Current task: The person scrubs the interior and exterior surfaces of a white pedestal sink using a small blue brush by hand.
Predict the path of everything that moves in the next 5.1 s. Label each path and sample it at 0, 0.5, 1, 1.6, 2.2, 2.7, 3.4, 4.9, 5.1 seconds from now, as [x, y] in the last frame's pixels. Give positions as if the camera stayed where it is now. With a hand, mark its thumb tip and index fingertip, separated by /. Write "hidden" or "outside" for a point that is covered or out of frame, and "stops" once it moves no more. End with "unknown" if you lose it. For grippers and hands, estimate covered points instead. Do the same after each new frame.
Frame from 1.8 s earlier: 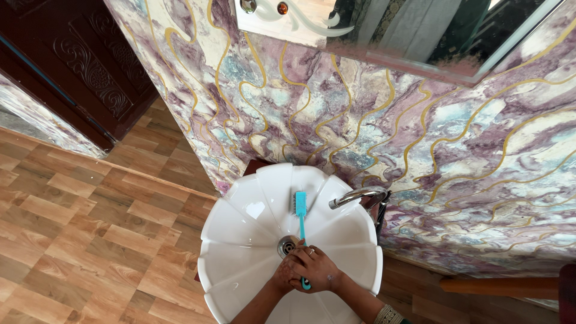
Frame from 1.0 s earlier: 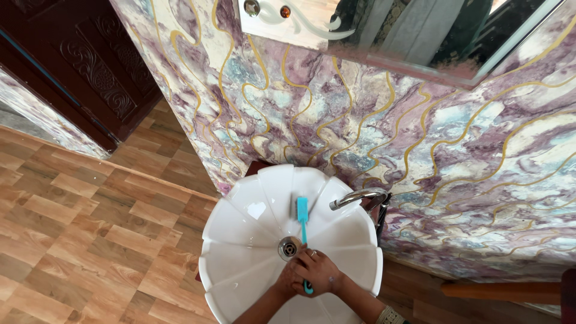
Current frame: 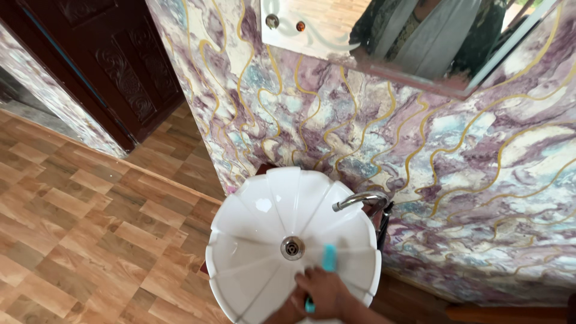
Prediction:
turquoise scrub brush: [323, 272] [316, 299] [319, 296] [312, 271] [310, 273] [296, 274] [290, 251] [293, 256] [293, 248]
left hand: [316, 285]/[319, 268] [316, 304]/[318, 294] [323, 297]/[323, 289] [318, 285]/[316, 273] [314, 289]/[313, 276] [310, 282]/[312, 270] [300, 286]/[305, 276] [284, 276]/[291, 261] [293, 277]/[298, 263]
right hand: [299, 296]/[301, 279] [307, 312]/[302, 299] [328, 312]/[319, 295] [311, 301]/[308, 285] [303, 295]/[301, 282] [298, 284]/[293, 269] [275, 275]/[277, 256] [261, 261]/[270, 252] [267, 264]/[273, 249]

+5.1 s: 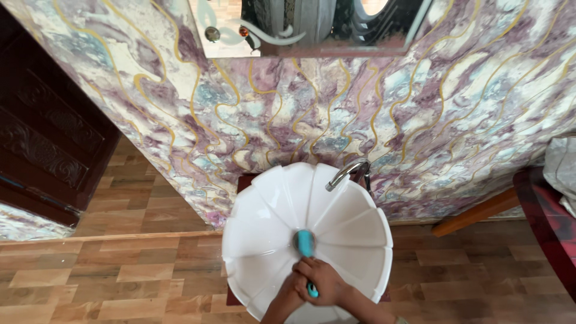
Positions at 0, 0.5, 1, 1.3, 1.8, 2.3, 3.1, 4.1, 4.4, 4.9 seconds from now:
turquoise scrub brush: [308, 259] [328, 244] [339, 247] [339, 233] [336, 247] [328, 266] [315, 266] [307, 260] [305, 273] [293, 264]
left hand: [316, 284]/[314, 268] [331, 273]/[329, 260] [342, 272]/[340, 259] [346, 257]/[343, 243] [350, 267]/[346, 252] [345, 278]/[338, 272] [331, 283]/[327, 270] [315, 281]/[314, 271] [318, 292]/[317, 281] [316, 283]/[314, 268]
right hand: [297, 289]/[296, 272] [314, 279]/[315, 260] [328, 283]/[326, 263] [338, 269]/[332, 248] [344, 280]/[335, 260] [338, 283]/[328, 268] [315, 297]/[309, 280] [295, 291]/[294, 270] [299, 303]/[296, 280] [293, 293]/[290, 271]

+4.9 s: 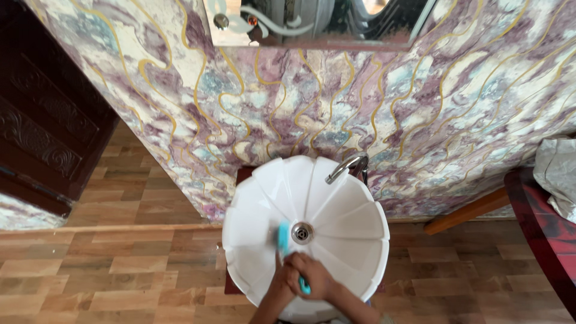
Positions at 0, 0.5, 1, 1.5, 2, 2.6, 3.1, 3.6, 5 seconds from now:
turquoise scrub brush: [289, 257] [280, 239] [284, 237] [297, 242] [307, 253] [337, 277] [342, 260] [330, 228] [299, 227]
left hand: [310, 276]/[309, 262] [298, 263]/[299, 251] [296, 263]/[298, 250] [303, 269]/[301, 256] [321, 278]/[320, 268] [344, 303]/[340, 283] [339, 289]/[326, 267] [324, 250]/[322, 238] [314, 254]/[316, 242]
right hand: [289, 284]/[286, 262] [285, 277]/[279, 251] [285, 279]/[278, 253] [288, 271]/[289, 249] [305, 286]/[302, 261] [330, 304]/[330, 279] [322, 290]/[324, 270] [312, 256]/[314, 235] [302, 267]/[298, 242]

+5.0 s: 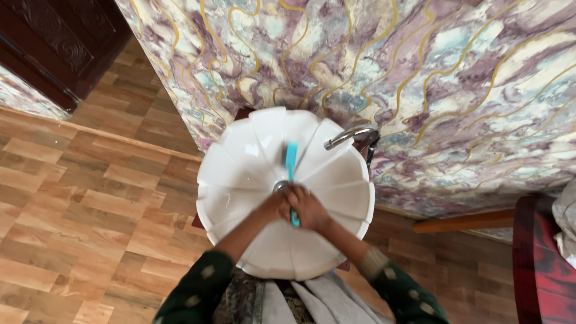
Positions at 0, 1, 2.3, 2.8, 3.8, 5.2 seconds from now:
turquoise scrub brush: [292, 181] [264, 191] [278, 226] [282, 217] [293, 205] [272, 195]
left hand: [299, 211]/[304, 201] [272, 226]/[276, 214] [277, 246]/[280, 237] [285, 235]/[286, 228] [297, 229]/[296, 224] [276, 220]/[280, 209]
right hand: [283, 217]/[286, 193] [253, 223]/[261, 196] [261, 241]/[267, 219] [272, 228]/[273, 209] [283, 231]/[289, 214] [248, 212]/[247, 201]

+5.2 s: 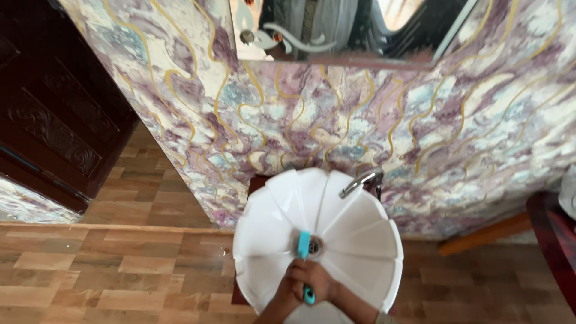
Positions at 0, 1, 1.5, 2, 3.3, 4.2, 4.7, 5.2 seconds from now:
turquoise scrub brush: [305, 262] [296, 229] [307, 227] [328, 245] [336, 262] [309, 261] [292, 266] [296, 281]
left hand: [312, 283]/[312, 270] [300, 258]/[308, 247] [312, 247]/[321, 235] [328, 270]/[334, 260] [334, 286]/[331, 279] [316, 277]/[314, 274] [306, 285]/[305, 280] [303, 295]/[303, 285]
right hand: [294, 290]/[289, 279] [281, 257]/[277, 237] [293, 253]/[288, 238] [315, 268]/[309, 255] [328, 283]/[319, 265] [306, 270]/[299, 256] [292, 280]/[288, 260] [290, 290]/[284, 272]

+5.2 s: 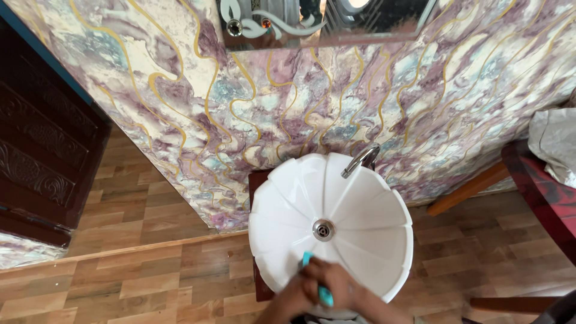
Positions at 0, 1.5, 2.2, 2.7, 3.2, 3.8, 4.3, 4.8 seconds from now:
turquoise scrub brush: [313, 275] [329, 267] [328, 266] [328, 268] [334, 259] [328, 286] [335, 286] [336, 282]
left hand: [319, 287]/[318, 278] [335, 287]/[332, 282] [334, 286]/[331, 280] [334, 288]/[331, 284] [340, 279]/[336, 275] [336, 289]/[333, 283] [342, 284]/[340, 277] [340, 279]/[338, 273]
right hand: [312, 286]/[304, 269] [321, 284]/[318, 273] [320, 281]/[317, 269] [321, 283]/[318, 270] [328, 273]/[325, 262] [328, 292]/[325, 281] [334, 288]/[330, 276] [334, 294]/[328, 280]

